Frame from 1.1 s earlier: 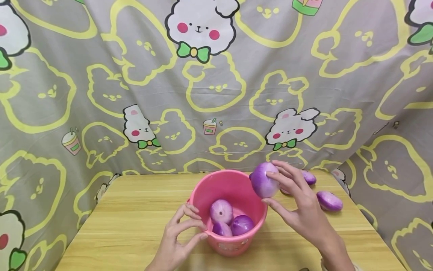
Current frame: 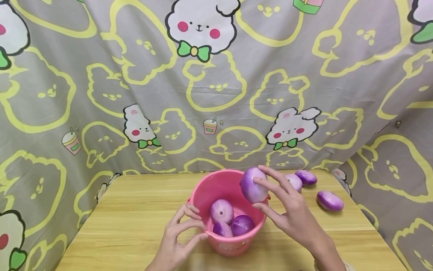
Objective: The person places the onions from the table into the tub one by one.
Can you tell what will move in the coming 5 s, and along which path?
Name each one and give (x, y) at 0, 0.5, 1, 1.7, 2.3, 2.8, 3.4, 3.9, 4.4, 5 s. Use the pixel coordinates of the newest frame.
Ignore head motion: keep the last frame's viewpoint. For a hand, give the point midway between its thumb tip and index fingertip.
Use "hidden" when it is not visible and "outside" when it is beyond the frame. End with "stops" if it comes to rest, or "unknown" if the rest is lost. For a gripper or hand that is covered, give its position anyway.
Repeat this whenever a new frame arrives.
purple onion: (254, 185) (238, 206) stops
right hand: (257, 194) (253, 196) (259, 195) (280, 183) (294, 176) (305, 175) (315, 174) (320, 175) (324, 176) (326, 177)

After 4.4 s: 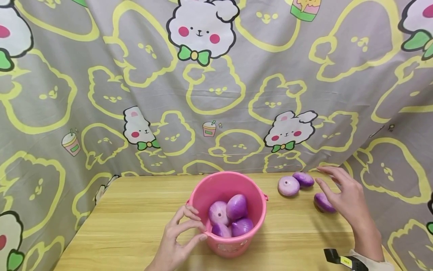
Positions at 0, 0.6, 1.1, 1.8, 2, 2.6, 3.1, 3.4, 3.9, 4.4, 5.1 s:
right hand: (321, 177) (322, 178) (324, 182) (324, 186) (324, 187) (325, 191) (323, 195) (323, 196) (322, 198) stops

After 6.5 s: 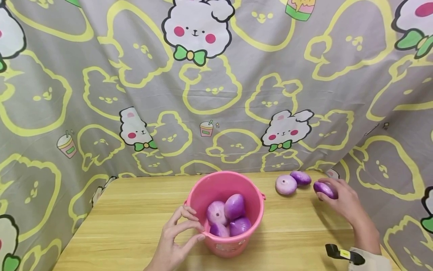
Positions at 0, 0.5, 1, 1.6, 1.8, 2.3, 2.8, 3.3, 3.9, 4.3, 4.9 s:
purple onion: (325, 190) (327, 188) (326, 185) (326, 182) (327, 181) (326, 176) (325, 172) (320, 172) (317, 173) (314, 172) (308, 171)
right hand: (322, 189) (323, 186) (322, 184) (322, 180) (322, 180) (321, 177) (319, 174) (315, 174) (312, 175) (310, 176) (305, 176)

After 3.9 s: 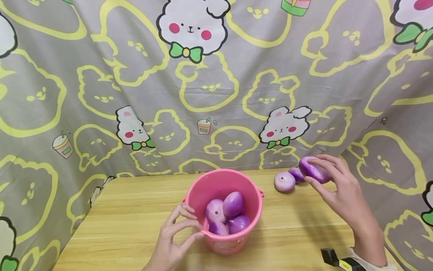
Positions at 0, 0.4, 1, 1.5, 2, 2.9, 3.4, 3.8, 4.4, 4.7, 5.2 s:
purple onion: (315, 169) (312, 169) (306, 168) (303, 166) (300, 167) (289, 170) (284, 171) (275, 174) (265, 178) (261, 180) (254, 183)
right hand: (310, 172) (308, 172) (303, 173) (301, 172) (297, 173) (287, 177) (281, 179) (273, 182) (264, 188) (261, 189) (254, 193)

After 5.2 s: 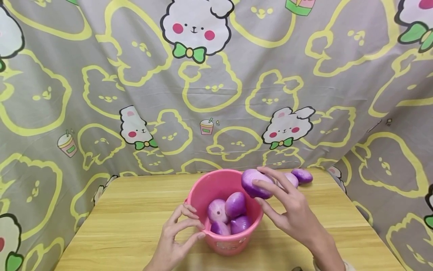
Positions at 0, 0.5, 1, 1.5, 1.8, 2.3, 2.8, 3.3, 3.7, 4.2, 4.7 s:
purple onion: (257, 184) (251, 187) (244, 191) (237, 194) (233, 197) (223, 211) (233, 225) stops
right hand: (257, 194) (249, 197) (243, 201) (236, 205) (232, 208) (228, 210) (232, 207) (249, 194) (263, 184) (274, 177) (283, 174)

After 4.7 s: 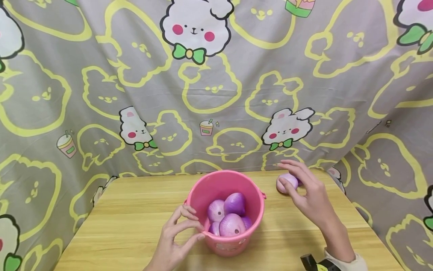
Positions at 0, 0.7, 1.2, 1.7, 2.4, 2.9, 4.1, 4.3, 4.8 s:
right hand: (282, 175) (288, 172) (289, 171) (289, 172) (288, 174) (289, 176) (288, 182) stops

